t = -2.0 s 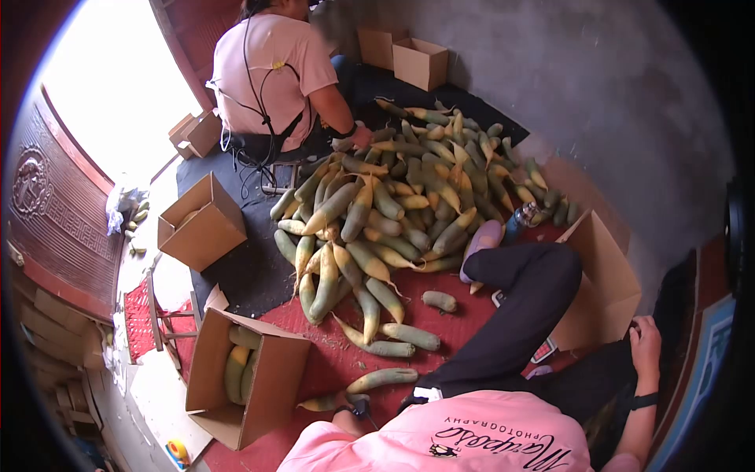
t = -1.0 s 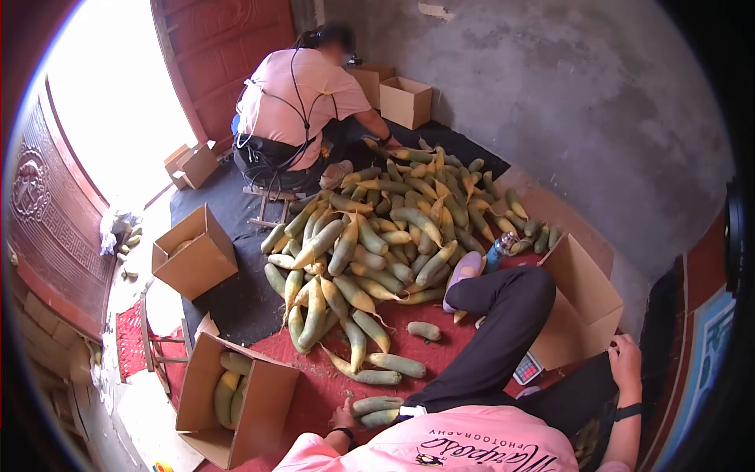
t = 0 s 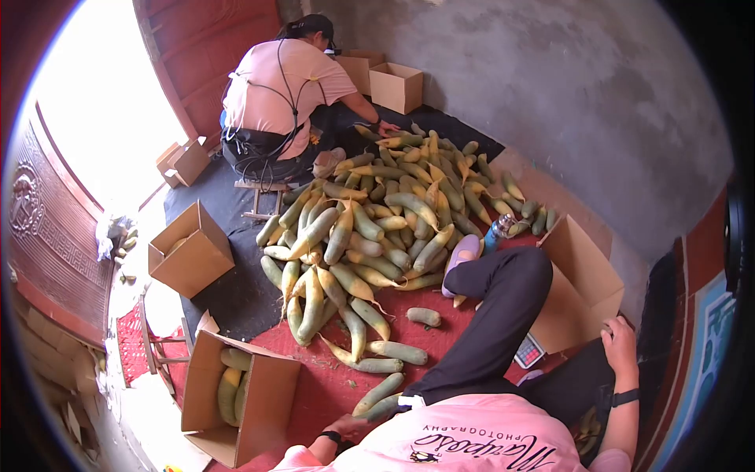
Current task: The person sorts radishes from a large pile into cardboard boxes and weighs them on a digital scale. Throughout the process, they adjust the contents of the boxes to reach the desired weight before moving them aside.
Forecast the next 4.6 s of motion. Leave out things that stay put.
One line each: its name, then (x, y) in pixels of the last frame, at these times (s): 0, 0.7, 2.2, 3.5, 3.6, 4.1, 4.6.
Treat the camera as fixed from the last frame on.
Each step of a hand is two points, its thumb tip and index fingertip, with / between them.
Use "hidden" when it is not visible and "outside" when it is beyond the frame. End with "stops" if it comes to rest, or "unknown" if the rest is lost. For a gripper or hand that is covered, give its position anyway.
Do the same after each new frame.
pair of long green radishes: (381, 399) (389, 387) (382, 357) (627, 297) (632, 296) (641, 273) (606, 244)
left hand: (367, 422)/(363, 425) (372, 397)/(374, 404) (351, 378)/(359, 386) (606, 338)/(605, 280) (600, 346)/(598, 293) (570, 286)/(578, 246) (542, 271)/(548, 234)
right hand: (607, 333)/(609, 323) (606, 335)/(607, 326) (592, 329)/(592, 320) (650, 299)/(620, 279) (658, 298)/(629, 271) (660, 257)/(634, 253) (614, 245)/(599, 243)

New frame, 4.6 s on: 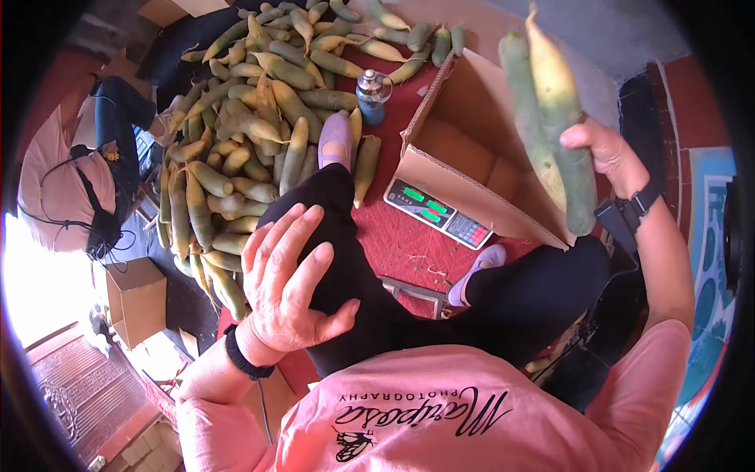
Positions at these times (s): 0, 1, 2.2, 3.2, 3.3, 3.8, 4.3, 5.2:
pair of long green radishes: (550, 124) (480, 162) stops
curved green and yellow radish: (273, 286) (273, 286) (273, 286) (269, 280) (266, 279) (261, 260) (444, 363) (565, 205)
left hand: (356, 296)/(328, 238) (343, 286)/(314, 228) (252, 277)/(248, 275) (287, 279)/(292, 291) (282, 277)/(288, 293) (279, 302)/(279, 297) (387, 414)/(370, 378) (336, 302)/(336, 268)
right hand: (569, 133)/(535, 114) (490, 175)/(484, 153) (600, 246)/(606, 232) (598, 242)/(604, 229) (600, 241)/(604, 228) (596, 238)/(599, 226) (522, 400)/(531, 325) (606, 218)/(603, 208)

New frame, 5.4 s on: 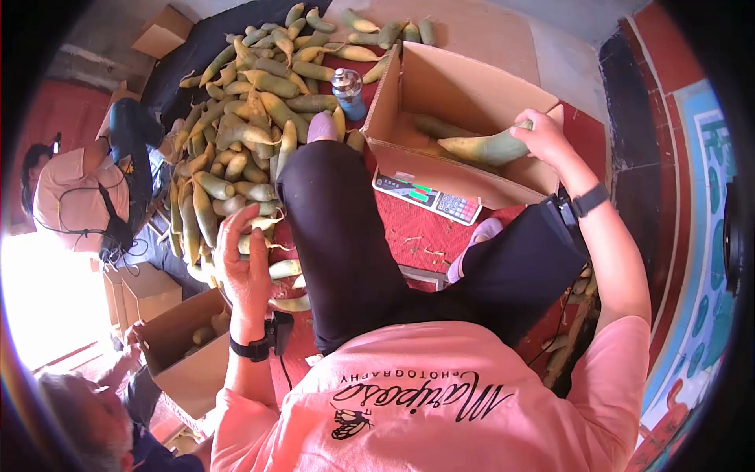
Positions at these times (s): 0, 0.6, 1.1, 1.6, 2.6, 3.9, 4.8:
curved green and yellow radish: (486, 147) (442, 125) (442, 125) (442, 125) (442, 125) hidden hidden
pale green radish: (317, 274) (317, 274) (323, 271) (276, 225) (488, 141) (438, 134) (438, 134)
slender green radish with pale tip: (288, 293) (288, 293) (288, 293) (288, 293) (304, 297) (248, 195) (479, 115)
left hand: (256, 231)/(254, 210) (278, 284)/(278, 281) (328, 278)/(325, 265) (289, 237)/(275, 227) (325, 302)/(318, 289) (156, 237)/(173, 179) (233, 217)/(239, 210)
right hand: (514, 130)/(516, 123) (524, 179)/(523, 166) (567, 199)/(565, 187) (523, 164)/(517, 151) (514, 144)/(517, 128) (360, 248)/(323, 155) (524, 135)/(529, 107)

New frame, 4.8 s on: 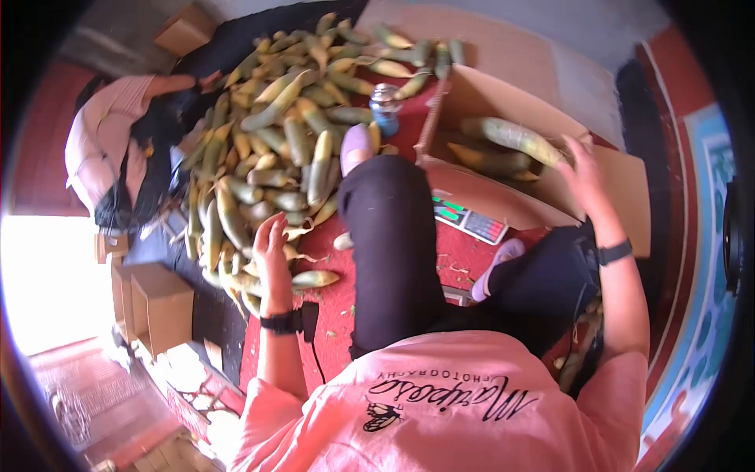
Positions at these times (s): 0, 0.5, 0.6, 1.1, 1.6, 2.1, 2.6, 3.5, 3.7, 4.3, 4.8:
slender green radish with pale tip: (514, 139) (499, 145) (499, 145) (499, 145) (499, 145) (499, 145) hidden hidden hidden hidden hidden
thick green and yellow radish: (231, 217) (231, 217) (229, 214) (230, 210) (267, 174) (498, 269) (516, 150) hidden hidden hidden hidden
left hand: (276, 222)/(281, 215) (258, 240)/(241, 240) (256, 240)/(234, 242) (250, 223)/(242, 234) (258, 222)/(267, 220) (424, 330)/(442, 271) (285, 241)/(294, 237) (293, 294)/(288, 299) (286, 287)/(278, 299) (311, 270)/(296, 275) (298, 253)/(289, 257)
right hand: (562, 162)/(568, 136) (612, 195)/(615, 185) (617, 206)/(622, 196) (603, 221)/(609, 208) (590, 204)/(601, 181) (552, 247)/(573, 215) (546, 177)/(561, 163) (612, 199)/(615, 189) (611, 201)/(614, 193) stops

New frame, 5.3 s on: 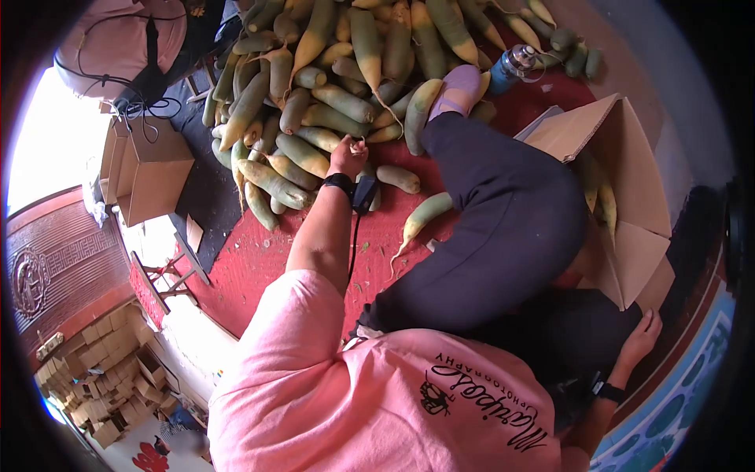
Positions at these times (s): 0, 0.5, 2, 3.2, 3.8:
small tapered yellow-green radish: (324, 139) (326, 152) (577, 188) stops
left hand: (348, 136)/(353, 140) (299, 156)/(303, 163) (358, 165)/(372, 155) (327, 178)/(318, 182) (258, 147)/(273, 170)
right hand: (651, 313)/(655, 309) (650, 311)/(654, 307) (632, 248)/(645, 233) (655, 310)/(660, 305) (655, 313)/(659, 309)

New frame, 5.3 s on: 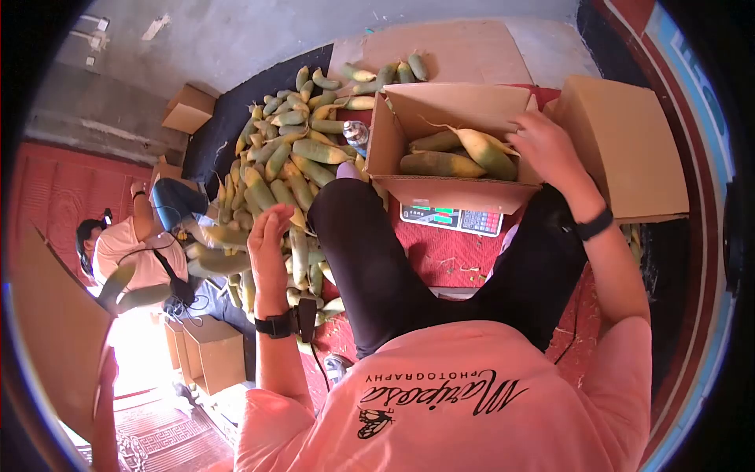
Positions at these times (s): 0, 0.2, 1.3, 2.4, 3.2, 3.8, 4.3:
thin green radish: hidden hidden (327, 250) (308, 272) hidden hidden hidden
stout green radish with yellow end: hidden hidden (255, 193) (255, 193) (255, 193) (279, 192) (257, 204)
left hand: (275, 215)/(287, 206) (285, 240)/(293, 235) (327, 263)/(318, 257) (281, 264)/(270, 261) (315, 217)/(295, 214) (300, 222)/(305, 227) (232, 217)/(241, 233)
right hand: (515, 137)/(515, 121) (564, 142)/(565, 130) (578, 150)/(583, 141) (577, 151)/(582, 144) stops

